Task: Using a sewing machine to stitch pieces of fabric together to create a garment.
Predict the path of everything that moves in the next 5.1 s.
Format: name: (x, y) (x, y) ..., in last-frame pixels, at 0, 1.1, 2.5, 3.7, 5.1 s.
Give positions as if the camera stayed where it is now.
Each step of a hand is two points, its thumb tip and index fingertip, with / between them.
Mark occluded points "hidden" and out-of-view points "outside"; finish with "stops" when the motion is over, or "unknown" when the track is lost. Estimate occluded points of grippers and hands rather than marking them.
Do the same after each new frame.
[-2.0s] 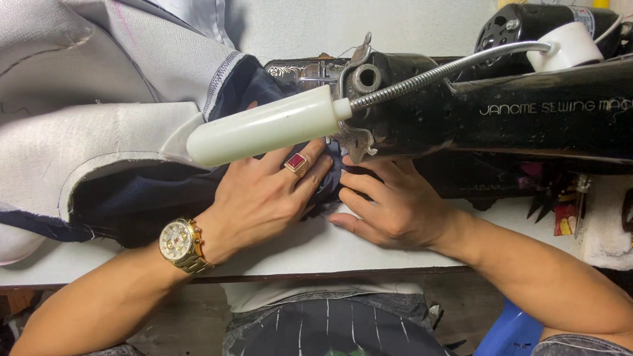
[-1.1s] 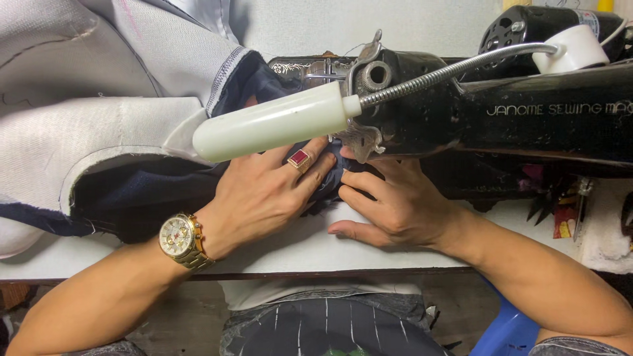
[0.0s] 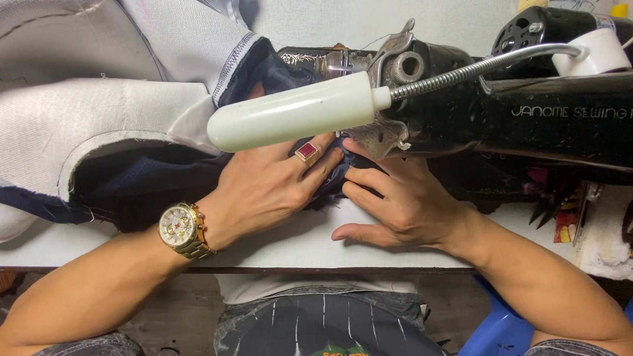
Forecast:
navy jacket with white interfacing: (157, 104) (155, 100) (153, 98) (153, 96) (146, 95)

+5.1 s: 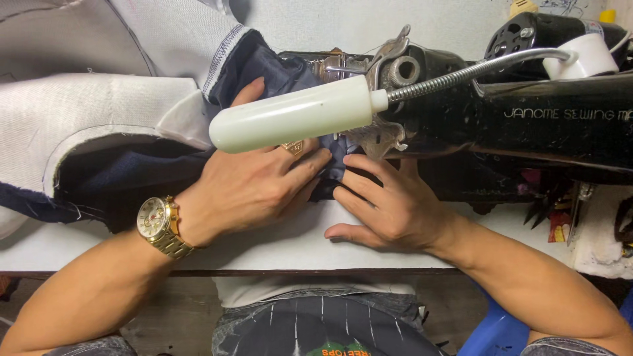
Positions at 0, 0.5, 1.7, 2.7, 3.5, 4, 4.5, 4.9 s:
left hand: (319, 167)/(325, 148) (319, 158)/(327, 144) (315, 163)/(324, 142) (316, 158)/(328, 141) (322, 158)/(327, 147) (320, 159)/(327, 148) (319, 159)/(327, 148) (318, 153)/(327, 143)

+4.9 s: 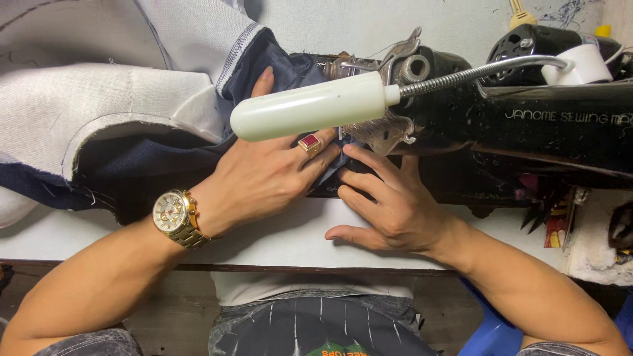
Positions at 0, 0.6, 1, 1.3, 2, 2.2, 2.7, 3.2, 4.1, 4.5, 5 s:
left hand: (326, 151)/(334, 142) (326, 157)/(341, 145) (328, 153)/(339, 143) (313, 163)/(328, 128) (328, 155)/(326, 146) (325, 151)/(326, 146) (330, 164)/(302, 163) (329, 159)/(340, 149) (317, 154)/(327, 131) (324, 157)/(340, 137) (317, 179)/(334, 157)

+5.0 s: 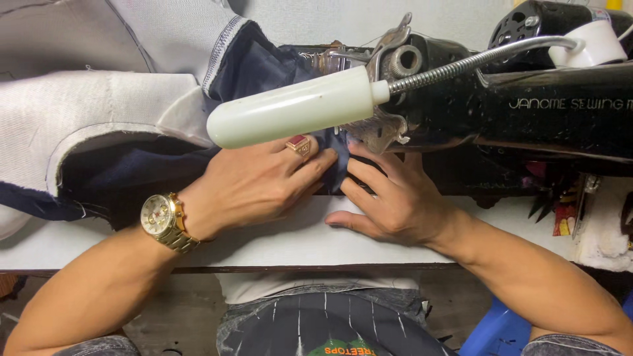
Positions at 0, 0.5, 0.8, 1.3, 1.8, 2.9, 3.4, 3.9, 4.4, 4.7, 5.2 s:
left hand: (313, 176)/(330, 153) (317, 169)/(321, 160) (316, 165)/(312, 162) (323, 172)/(329, 155) (319, 169)/(336, 148) (313, 166)/(336, 145) (312, 178)/(335, 143) (315, 169)/(327, 147) stops

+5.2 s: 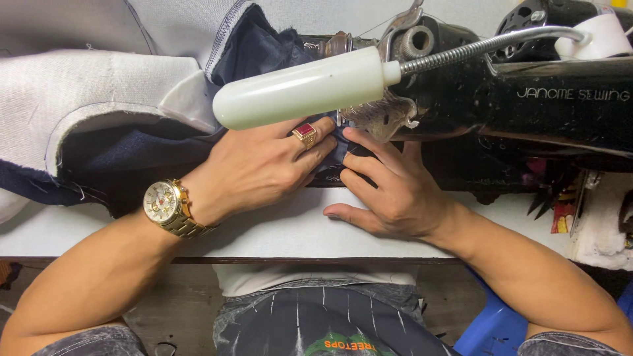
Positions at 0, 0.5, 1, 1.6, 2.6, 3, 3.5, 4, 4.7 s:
navy jacket with white interfacing: (146, 79) (146, 78) (148, 78) (147, 86) (168, 109) (169, 111) (170, 109) (176, 105) (175, 105)
left hand: (319, 157)/(332, 135) (316, 153)/(330, 131) (319, 150)/(331, 122) (326, 160)/(304, 170) (310, 188)/(309, 185) (312, 202)/(304, 204) (303, 190)/(291, 195) (298, 172)/(299, 178) (314, 149)/(325, 145)
right hand: (323, 210)/(352, 181) (323, 208)/(349, 176) (323, 204)/(349, 175) (310, 191)/(310, 190) (328, 230)/(334, 225) (326, 229)/(336, 227) (323, 226)/(333, 221) (324, 227)/(333, 223) (355, 194)/(344, 190)

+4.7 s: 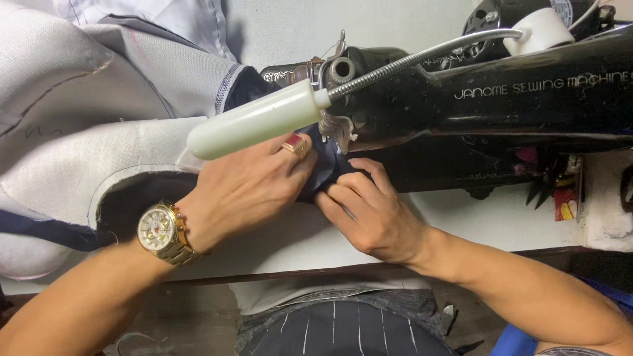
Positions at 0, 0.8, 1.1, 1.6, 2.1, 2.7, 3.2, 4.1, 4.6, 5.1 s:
left hand: (293, 162)/(303, 157) (294, 157)/(318, 140) (293, 154)/(318, 141) (271, 136)/(312, 131) (269, 127)/(311, 127) (278, 134)/(311, 127) (280, 143)/(302, 137) (279, 134)/(293, 137) (260, 113)/(295, 118) (258, 109)/(294, 117)
right hand: (332, 198)/(323, 196) (321, 196)/(332, 184) (323, 203)/(331, 182) (319, 212)/(329, 181) (319, 212)/(331, 181) (316, 213)/(331, 181) (316, 213)/(330, 180) (316, 218)/(334, 184) (317, 219)/(334, 183) (315, 218)/(338, 185)

